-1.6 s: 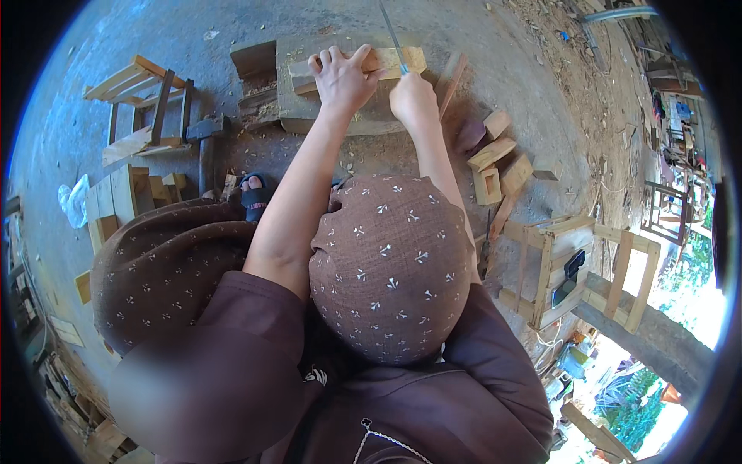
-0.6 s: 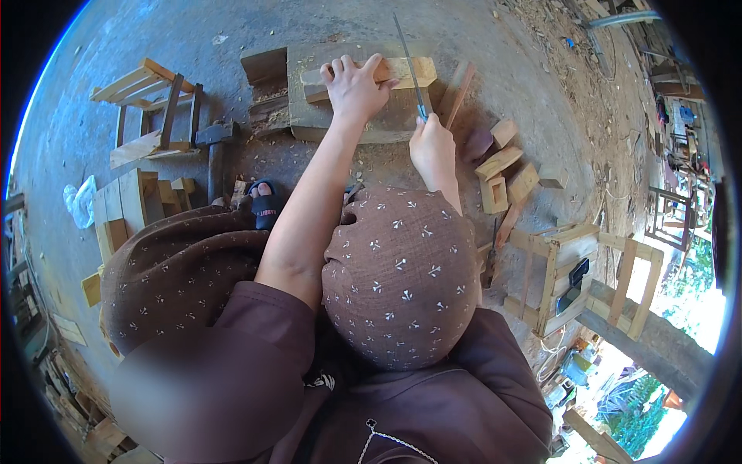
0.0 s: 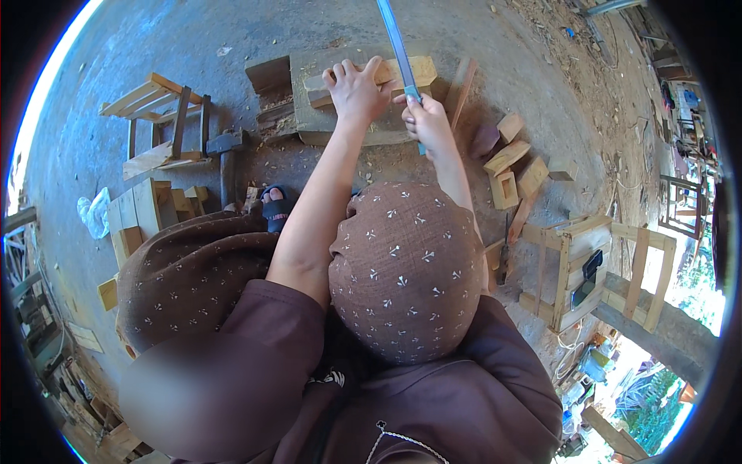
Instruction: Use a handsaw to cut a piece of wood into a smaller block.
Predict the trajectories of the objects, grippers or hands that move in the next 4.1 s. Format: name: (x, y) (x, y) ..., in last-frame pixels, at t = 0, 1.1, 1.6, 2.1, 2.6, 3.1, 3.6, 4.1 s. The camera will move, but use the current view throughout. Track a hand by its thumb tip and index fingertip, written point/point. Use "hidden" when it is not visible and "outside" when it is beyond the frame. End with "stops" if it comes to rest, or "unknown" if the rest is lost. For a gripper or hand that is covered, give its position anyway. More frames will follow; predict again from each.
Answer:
narrow handsaw with blue handle: (403, 64) (466, 58) (478, 61) (453, 66) (417, 85) (417, 86) (415, 71) (424, 115)
left hand: (396, 82)/(379, 60) (470, 47)/(451, 29) (472, 63)/(456, 42) (421, 49)/(407, 41) (392, 84)/(379, 57) (392, 82)/(383, 57) (394, 81)/(388, 56) (390, 80)/(389, 54)
right hand: (412, 98)/(403, 102) (441, 114)/(416, 111) (457, 114)/(427, 115) (454, 110)/(445, 126) (426, 120)/(428, 131) (424, 121)/(428, 131) (421, 105)/(423, 112) (427, 149)/(428, 155)

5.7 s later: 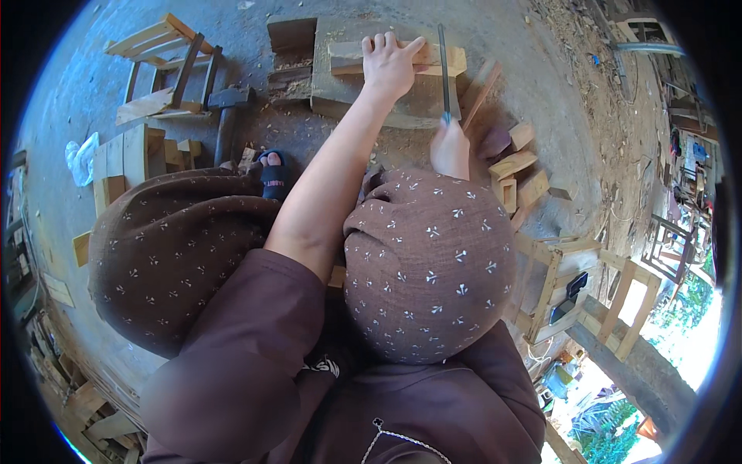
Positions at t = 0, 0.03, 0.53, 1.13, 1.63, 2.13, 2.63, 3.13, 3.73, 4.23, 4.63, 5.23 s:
narrow handsaw with blue handle: (445, 88) (444, 76) (445, 117) (441, 94) (440, 99) (435, 76) (438, 64) (439, 107) (440, 92) (446, 118) (442, 58) (446, 71)
right hand: (442, 125)/(442, 131) (441, 111)/(441, 118) (440, 147)/(440, 152) (436, 127)/(435, 134) (436, 136)/(435, 144) (437, 110)/(437, 117) (436, 96)/(436, 104) (436, 142)/(437, 149) (438, 128)/(437, 131) (441, 154)/(442, 157) (440, 92)/(439, 99) (439, 102)/(439, 110)

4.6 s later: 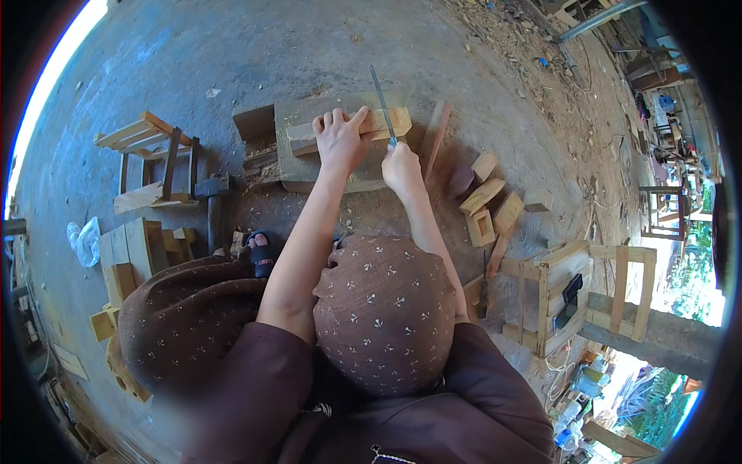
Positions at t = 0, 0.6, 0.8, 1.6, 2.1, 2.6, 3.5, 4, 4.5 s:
narrow handsaw with blue handle: (386, 117) (392, 128) (384, 114) (385, 127) (386, 131) (400, 176) (390, 131) (408, 174) (388, 129)
right hand: (391, 150)/(392, 156) (391, 160)/(394, 166) (389, 147)/(392, 152) (387, 161)/(390, 165) (392, 164)/(394, 168) (401, 210)/(402, 213) (394, 165)/(397, 171) (406, 210)/(406, 211) (390, 163)/(393, 166)

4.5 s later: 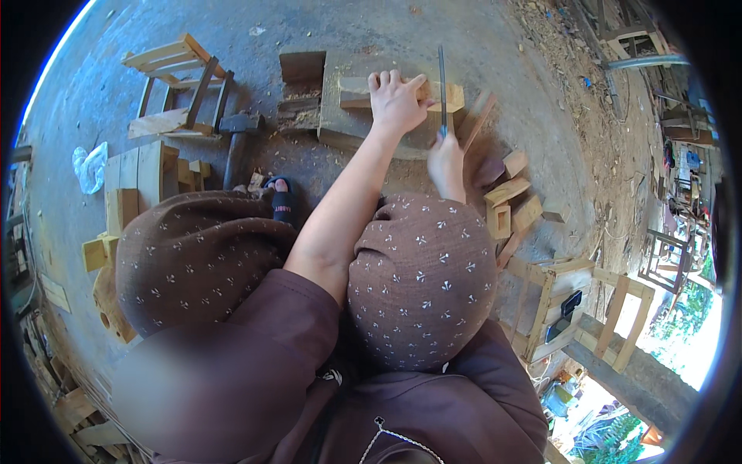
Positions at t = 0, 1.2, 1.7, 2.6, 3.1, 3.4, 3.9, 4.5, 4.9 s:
narrow handsaw with blue handle: (444, 103) (445, 110) (449, 135) (450, 106) (451, 109) (452, 101) (455, 136) (447, 96) (447, 113)
right hand: (439, 136)/(440, 141) (444, 149)/(443, 149) (447, 176)/(448, 181) (447, 140)/(447, 143) (450, 142)/(450, 145) (449, 135)/(451, 137) (455, 169)/(455, 171) (443, 131)/(443, 132) (443, 149)/(443, 151)

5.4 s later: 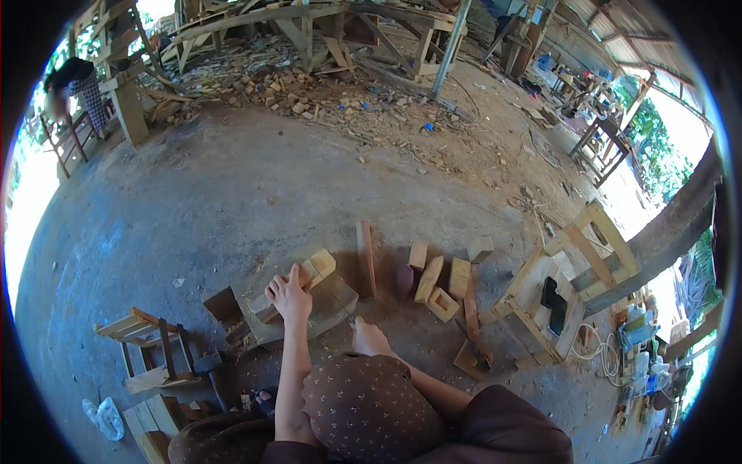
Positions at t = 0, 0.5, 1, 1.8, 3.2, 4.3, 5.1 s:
narrow handsaw with blue handle: (337, 303) (324, 278) (328, 284) (319, 268) (323, 264) (340, 281) (348, 287)
right hand: (353, 326)/(353, 323) (333, 300)/(335, 302) (336, 308)/(338, 307) (334, 294)/(337, 294) (337, 288)/(341, 290) (353, 305)/(356, 307) (359, 311)/(363, 315)

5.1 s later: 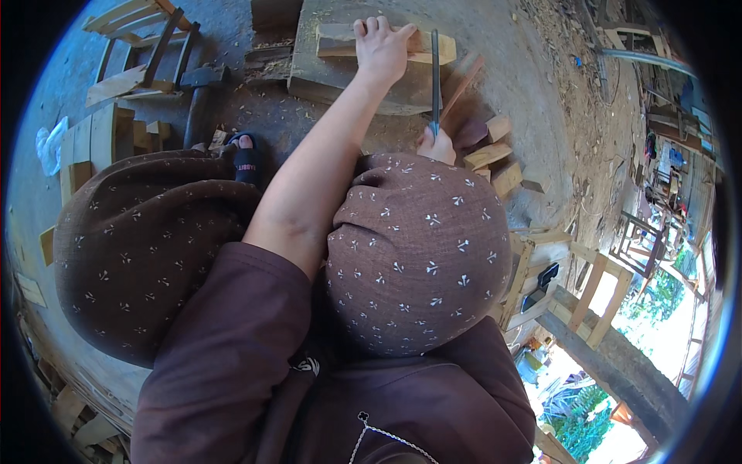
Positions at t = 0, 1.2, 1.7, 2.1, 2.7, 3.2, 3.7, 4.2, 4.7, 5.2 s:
narrow handsaw with blue handle: (436, 95) (434, 90) (435, 55) (435, 86) (437, 93) (436, 89) (435, 50) (437, 61) (432, 103) (433, 107)
right hand: (427, 126)/(424, 132) (424, 123)/(421, 126) (428, 87)/(427, 91) (427, 120)/(423, 125) (425, 124)/(424, 130) (424, 124)/(421, 129) (428, 84)/(426, 90) (431, 93)/(429, 99) (421, 136)/(419, 144) (421, 139)/(416, 145)

